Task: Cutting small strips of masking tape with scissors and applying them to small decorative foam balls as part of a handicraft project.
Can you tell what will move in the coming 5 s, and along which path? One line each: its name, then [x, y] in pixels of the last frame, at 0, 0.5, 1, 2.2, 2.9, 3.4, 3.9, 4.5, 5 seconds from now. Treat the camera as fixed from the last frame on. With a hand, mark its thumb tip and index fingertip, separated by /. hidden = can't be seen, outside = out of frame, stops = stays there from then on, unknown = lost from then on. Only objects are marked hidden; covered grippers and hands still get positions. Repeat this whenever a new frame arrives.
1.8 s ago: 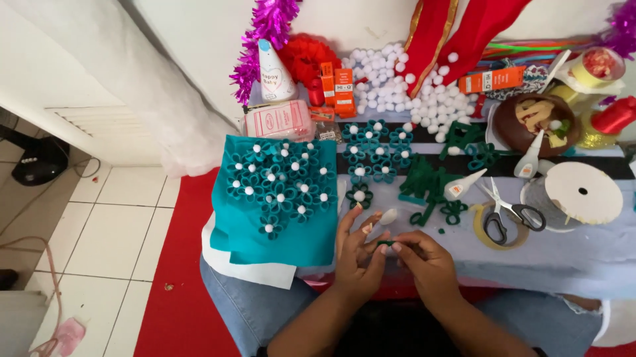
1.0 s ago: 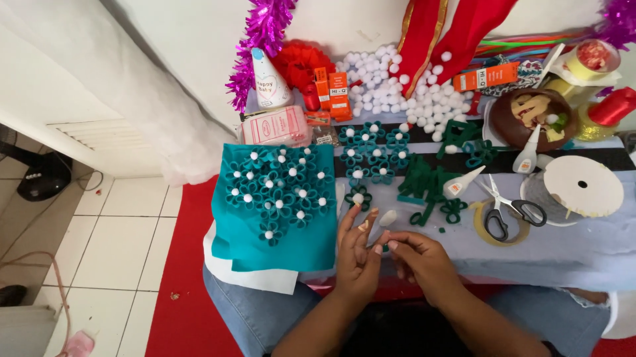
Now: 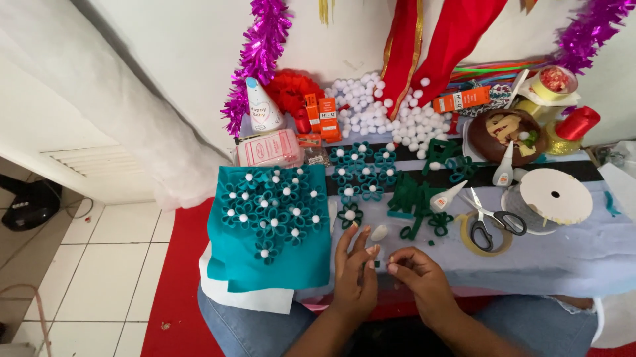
small green felt strip: [378, 264] [382, 267] [383, 261] [379, 256] [377, 254] [371, 252] stops
left hand: [373, 263]/[376, 249] [377, 268]/[381, 255] [381, 266]/[382, 251] [374, 259]/[363, 245] [374, 256]/[355, 236] [375, 250]/[353, 230] [377, 252]/[355, 229] stops
right hand: [394, 270]/[392, 262] [389, 278]/[395, 248] [394, 267]/[405, 243] [391, 263]/[405, 243] [384, 263]/[397, 239] [391, 256]/[384, 260] stops

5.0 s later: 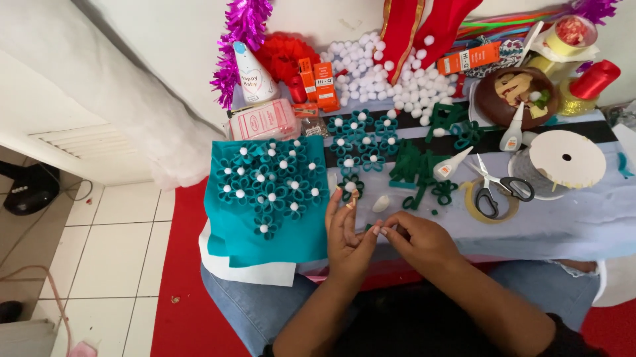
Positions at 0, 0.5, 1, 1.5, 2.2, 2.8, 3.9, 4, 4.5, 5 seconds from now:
small green felt strip: [370, 227] [374, 229] [372, 227] [369, 225] [364, 225] [369, 228] [383, 229] [384, 229] [380, 232] [381, 234]
left hand: [377, 227]/[356, 205] [376, 225]/[354, 207] [377, 226]/[355, 208] [377, 225]/[359, 208] [374, 230]/[355, 211] [377, 230]/[362, 216] stops

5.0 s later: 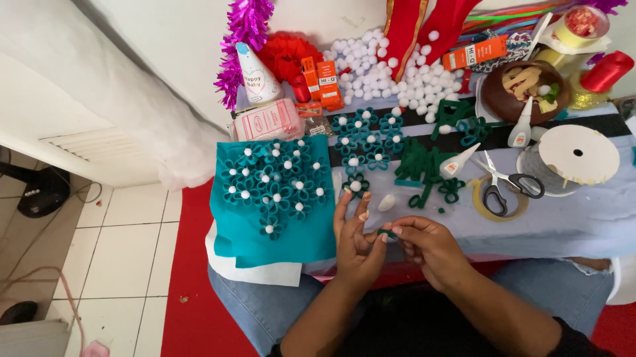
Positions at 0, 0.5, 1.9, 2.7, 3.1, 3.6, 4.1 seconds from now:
small green felt strip: [387, 233] [385, 231] [383, 230] [405, 231] [420, 221] [423, 221] [429, 211]
right hand: [394, 231]/[390, 227] [392, 236]/[399, 213] [397, 240]/[405, 211] [415, 245]/[426, 216] [429, 235]/[440, 208] [430, 232]/[440, 207] [438, 223]/[449, 197]

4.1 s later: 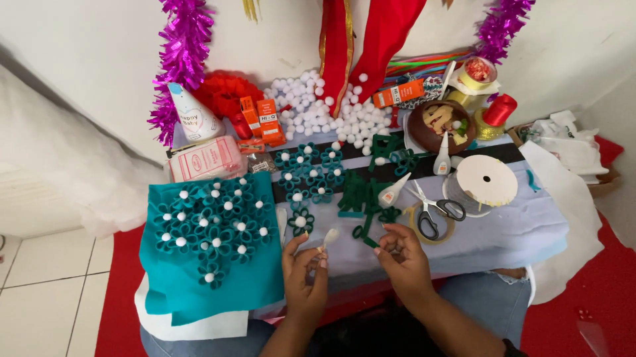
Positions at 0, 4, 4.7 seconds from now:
small green felt strip: [370, 242] [363, 230] [363, 230]
right hand: [378, 253]/[385, 227] [612, 245]/[598, 229] [403, 248]/[402, 231]

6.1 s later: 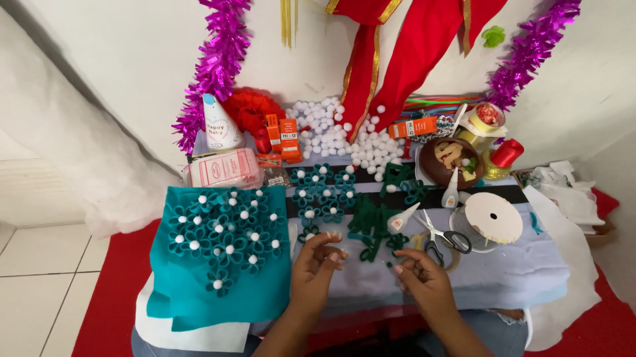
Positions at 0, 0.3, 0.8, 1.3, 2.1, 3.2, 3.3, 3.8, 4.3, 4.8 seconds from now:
right hand: [398, 272]/[396, 255] [380, 269]/[378, 247] [390, 261]/[386, 240] [377, 254]/[379, 225] [377, 256]/[379, 238] [369, 253]/[363, 226] stops

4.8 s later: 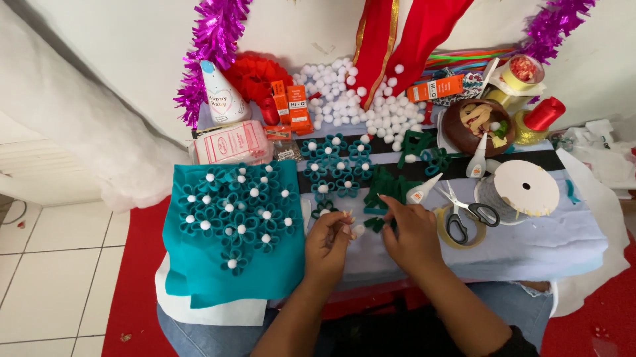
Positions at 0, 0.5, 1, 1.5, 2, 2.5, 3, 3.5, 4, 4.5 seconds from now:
small green felt strip: [393, 225] [393, 225] [393, 225] [393, 225] [393, 225] [393, 225] [393, 225] [393, 225] [408, 225] [405, 232]
left hand: [346, 226]/[349, 217] [347, 228]/[351, 217] [347, 227]/[351, 218] [347, 227]/[352, 218] [348, 225]/[353, 217] [348, 226]/[352, 216] [345, 226]/[350, 216] [345, 228]/[347, 217] [347, 237]/[341, 218] [366, 258]/[351, 221]
right hand: [386, 226]/[382, 198] [385, 224]/[380, 197] [382, 218]/[375, 201] [386, 214]/[368, 196] [389, 224]/[370, 201] [417, 232]/[404, 192] [397, 232]/[383, 196] [393, 242]/[390, 205] [416, 233]/[440, 200] [415, 248]/[434, 227]

